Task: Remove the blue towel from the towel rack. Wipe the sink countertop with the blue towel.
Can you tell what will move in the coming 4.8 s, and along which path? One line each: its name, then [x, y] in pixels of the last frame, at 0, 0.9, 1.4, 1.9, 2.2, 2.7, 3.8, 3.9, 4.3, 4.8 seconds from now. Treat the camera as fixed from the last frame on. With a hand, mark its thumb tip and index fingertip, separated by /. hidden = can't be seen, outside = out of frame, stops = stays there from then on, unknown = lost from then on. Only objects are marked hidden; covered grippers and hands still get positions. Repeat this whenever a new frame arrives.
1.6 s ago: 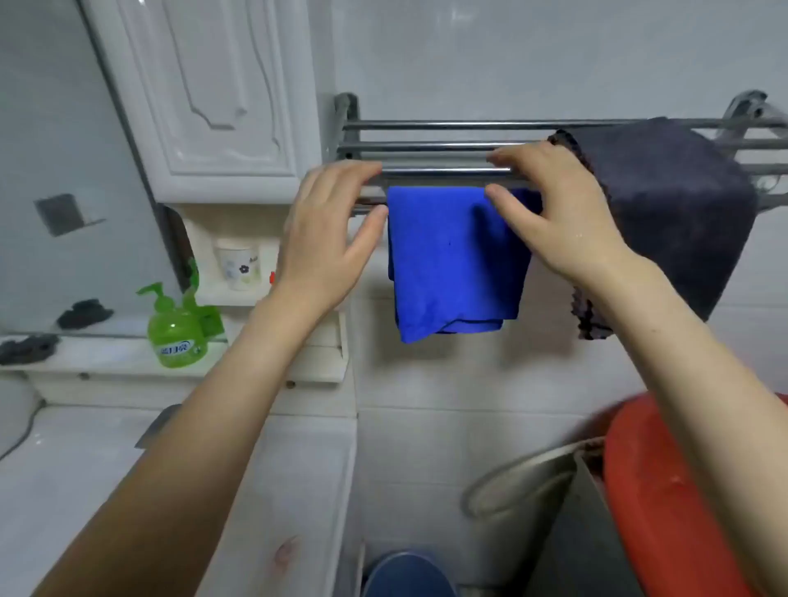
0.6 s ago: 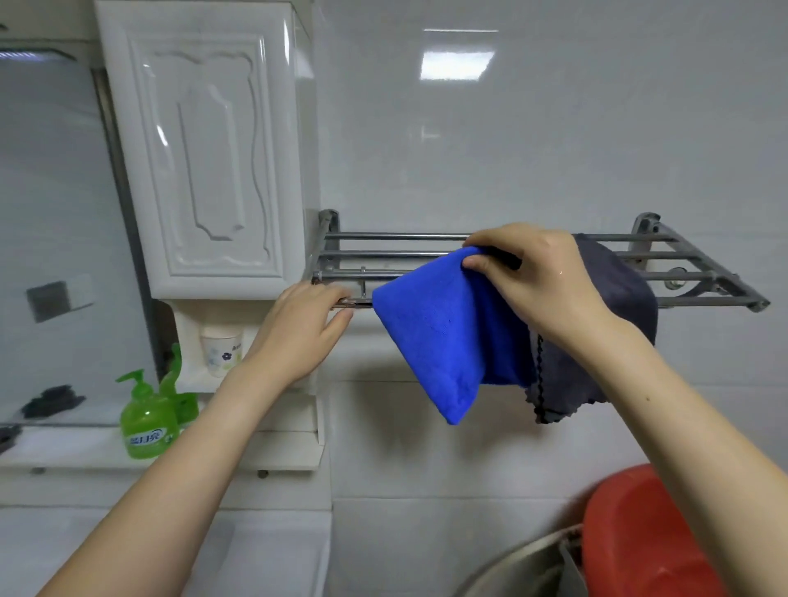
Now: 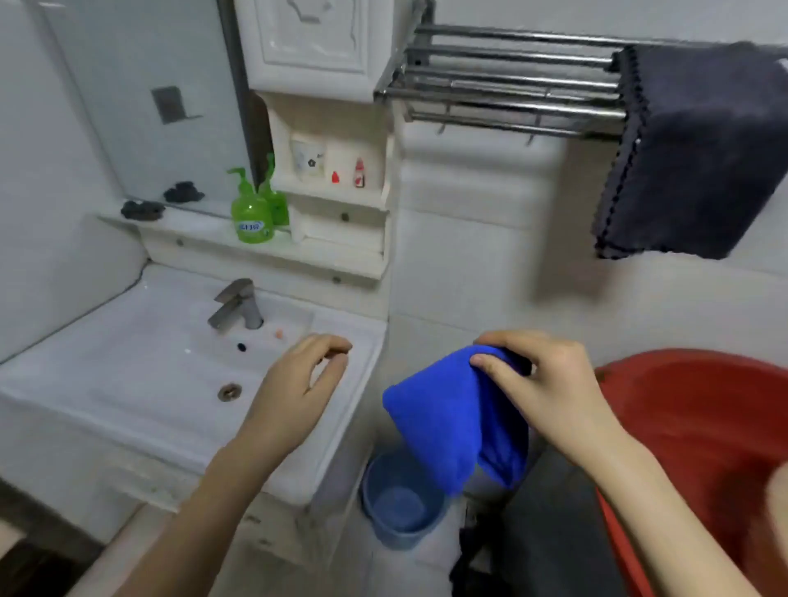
blue towel: [461, 415] outside outside outside outside outside [94, 415] [99, 420] [101, 423] [85, 367]
left hand: [341, 357]/[353, 353] outside outside outside outside outside [16, 388]/[28, 393] stops
right hand: [478, 357]/[473, 351] outside outside outside outside outside [120, 381]/[123, 386] [123, 390]/[125, 394] [104, 385]/[113, 401] [88, 334]/[88, 331]

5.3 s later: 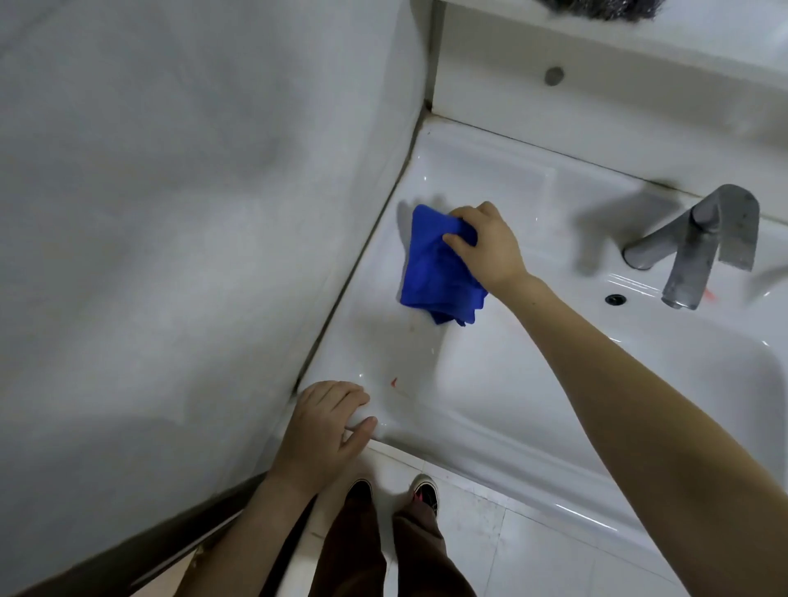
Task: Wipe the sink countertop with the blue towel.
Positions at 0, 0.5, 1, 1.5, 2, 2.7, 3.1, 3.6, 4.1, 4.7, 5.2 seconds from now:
blue towel: [442, 265] [442, 291] [436, 300] [420, 321] [419, 321] [409, 276] [392, 285] [412, 247] [429, 287] [425, 287] [413, 411]
left hand: [371, 416]/[368, 401] [372, 417]/[369, 401] [371, 415]/[368, 400] [357, 346]/[357, 303] [355, 337]/[356, 299] [351, 333]/[356, 300] [352, 330]/[356, 300] [351, 335]/[356, 301] [363, 402]/[361, 380] [363, 399]/[356, 395] [362, 401]/[350, 403]
right hand: [451, 235]/[447, 221] [445, 325]/[435, 297] [430, 282]/[442, 268] [410, 314]/[432, 289] [409, 319]/[417, 290] [397, 251]/[412, 237] [386, 253]/[400, 245] [406, 219]/[421, 211] [420, 268]/[430, 247] [412, 268]/[422, 250] [399, 406]/[395, 381]

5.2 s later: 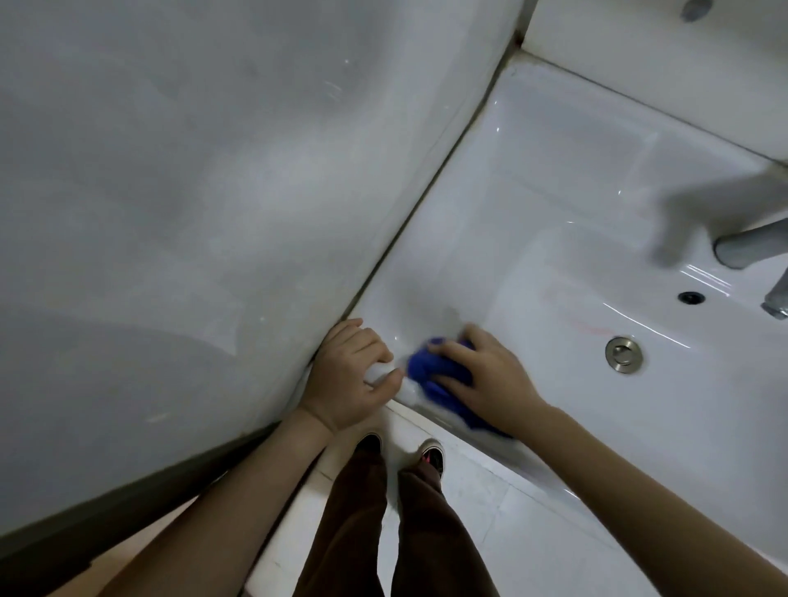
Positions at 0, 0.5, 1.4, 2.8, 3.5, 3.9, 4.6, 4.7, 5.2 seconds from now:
blue towel: [448, 383] [460, 379] [485, 230] [535, 197] [645, 237] [637, 235] [462, 235] [442, 307] [417, 393]
left hand: [396, 364]/[383, 364] [396, 365]/[383, 365] [396, 362]/[385, 364] [392, 359]/[384, 366] [391, 361]/[383, 366] [393, 356]/[382, 361] [391, 357]/[380, 363] [390, 361]/[379, 366] [375, 356]/[371, 367]
right hand: [435, 376]/[433, 349] [450, 374]/[447, 349] [477, 208]/[491, 192] [522, 183]/[535, 166] [663, 210]/[677, 213] [664, 212]/[673, 214] [456, 209]/[467, 198] [430, 289]/[437, 269] [403, 376]/[417, 376]

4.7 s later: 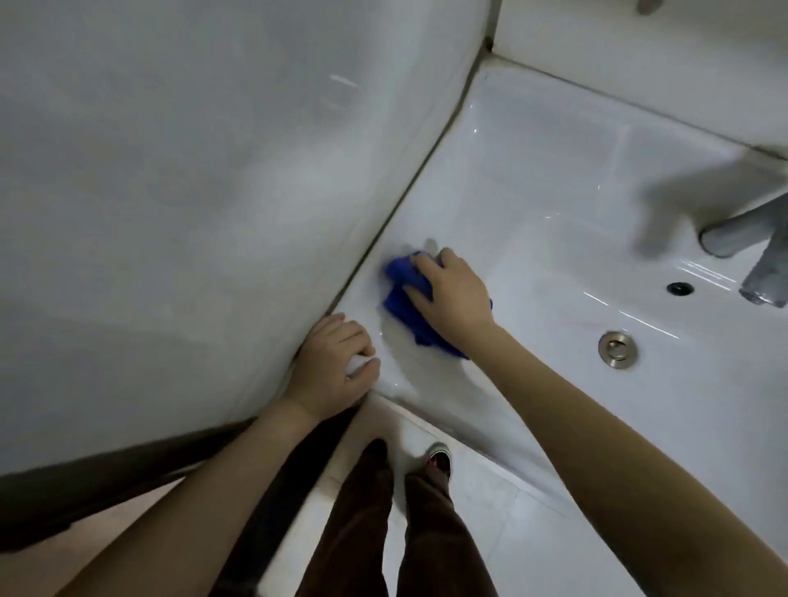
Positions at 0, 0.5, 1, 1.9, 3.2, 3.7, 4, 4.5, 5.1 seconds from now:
blue towel: [424, 304] [396, 386] [442, 416] [545, 478] [521, 464] [598, 505] [599, 505] outside outside
left hand: [371, 356]/[361, 361] [356, 351]/[353, 362] [360, 347]/[359, 365] [368, 350]/[369, 356] [367, 348]/[371, 356] [365, 350]/[366, 360] [469, 427]/[470, 406] [571, 495]/[548, 478] [581, 494]/[549, 478]
right hand: [411, 286]/[418, 268] [382, 370]/[396, 370] [444, 396]/[457, 415] [553, 466]/[566, 479] [530, 447]/[541, 462] [615, 490]/[624, 512] [615, 490]/[620, 512] outside outside

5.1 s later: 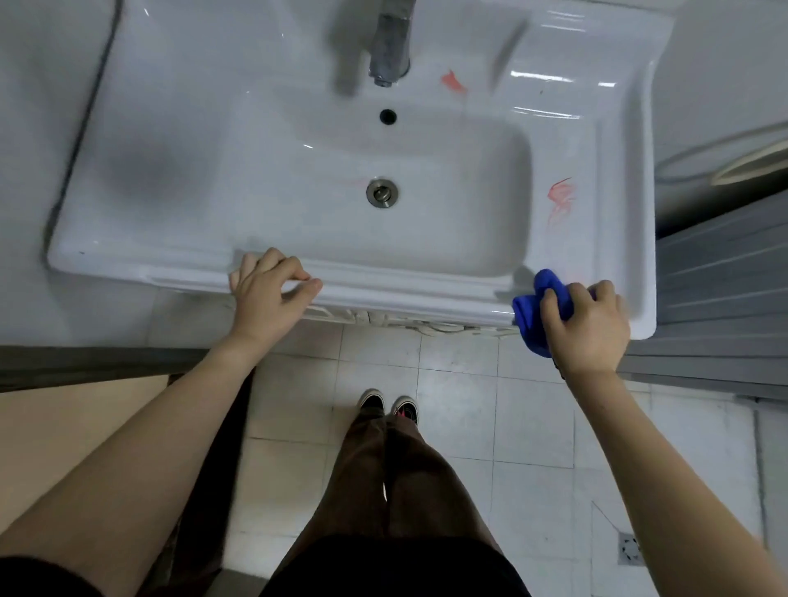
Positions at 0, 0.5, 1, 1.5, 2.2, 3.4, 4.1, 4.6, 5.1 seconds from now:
blue towel: [548, 314] [446, 300] [413, 297] [582, 319] [598, 320] [628, 302] [642, 228] [638, 273] [644, 287]
left hand: [318, 282]/[305, 288] [317, 283]/[305, 290] [319, 272]/[301, 286] [322, 274]/[303, 287] [321, 273]/[304, 286] [534, 298]/[523, 313] [522, 294]/[522, 312] stops
right hand: [558, 292]/[566, 313] [449, 287]/[463, 299] [415, 281]/[429, 290] [594, 297]/[596, 313] [614, 299]/[619, 315] [624, 274]/[623, 276] [635, 214]/[629, 207] [626, 258]/[622, 247] [632, 277]/[624, 265]

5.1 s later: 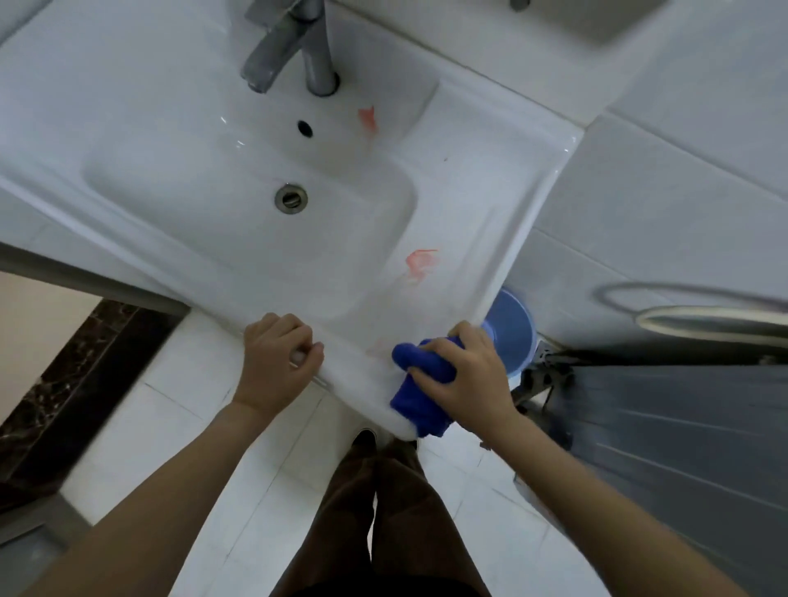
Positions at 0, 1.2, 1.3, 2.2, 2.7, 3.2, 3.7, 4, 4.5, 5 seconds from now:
blue towel: [427, 386] [370, 316] [368, 343] [344, 341] [343, 323] [404, 267] [449, 202] [463, 220] [444, 188] [388, 153]
left hand: [315, 340]/[302, 356] [313, 345]/[296, 346] [314, 345]/[295, 345] [313, 346]/[297, 345] [311, 346]/[294, 347] [302, 339]/[296, 341] [293, 339]/[294, 341] [299, 339]/[296, 337] stops
right hand: [415, 370]/[425, 357] [363, 312]/[367, 284] [373, 343]/[363, 315] [344, 335]/[346, 305] [340, 308]/[345, 280] [399, 251]/[405, 229] [449, 185]/[450, 162] [452, 220]/[462, 182] [436, 186]/[439, 154] [379, 145]/[386, 125]

